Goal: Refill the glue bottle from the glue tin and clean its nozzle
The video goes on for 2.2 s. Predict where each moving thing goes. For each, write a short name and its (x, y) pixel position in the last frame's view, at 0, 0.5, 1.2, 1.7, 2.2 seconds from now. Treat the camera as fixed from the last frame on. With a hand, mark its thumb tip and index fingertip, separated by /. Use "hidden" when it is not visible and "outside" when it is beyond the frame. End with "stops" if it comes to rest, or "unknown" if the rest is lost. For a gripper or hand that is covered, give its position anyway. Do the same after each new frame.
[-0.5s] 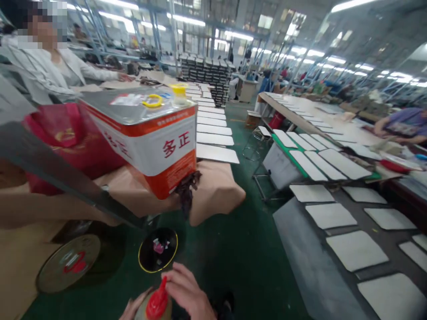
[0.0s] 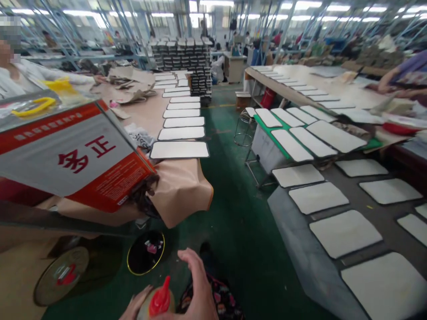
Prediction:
glue squeeze bottle with red nozzle: (157, 304) (192, 188) (224, 141) (221, 127) (204, 110)
right hand: outside/(174, 266) (197, 181)/(196, 172) (224, 133)/(216, 133) (227, 124)/(217, 127) (210, 100)/(197, 98)

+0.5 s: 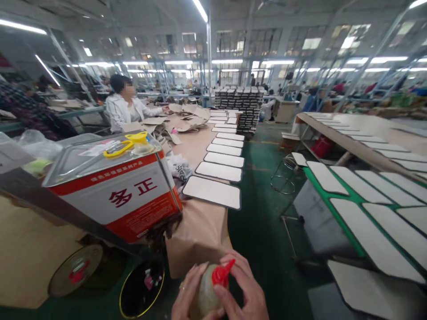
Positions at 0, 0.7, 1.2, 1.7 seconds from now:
glue squeeze bottle with red nozzle: (211, 288) (270, 227) (268, 204) (253, 178)
left hand: (219, 292)/(208, 260) (280, 231)/(259, 213) (283, 209)/(265, 202) (260, 188)/(244, 183)
right hand: (221, 285)/(223, 266) (272, 216)/(261, 209) (278, 203)/(262, 199) (262, 171)/(248, 167)

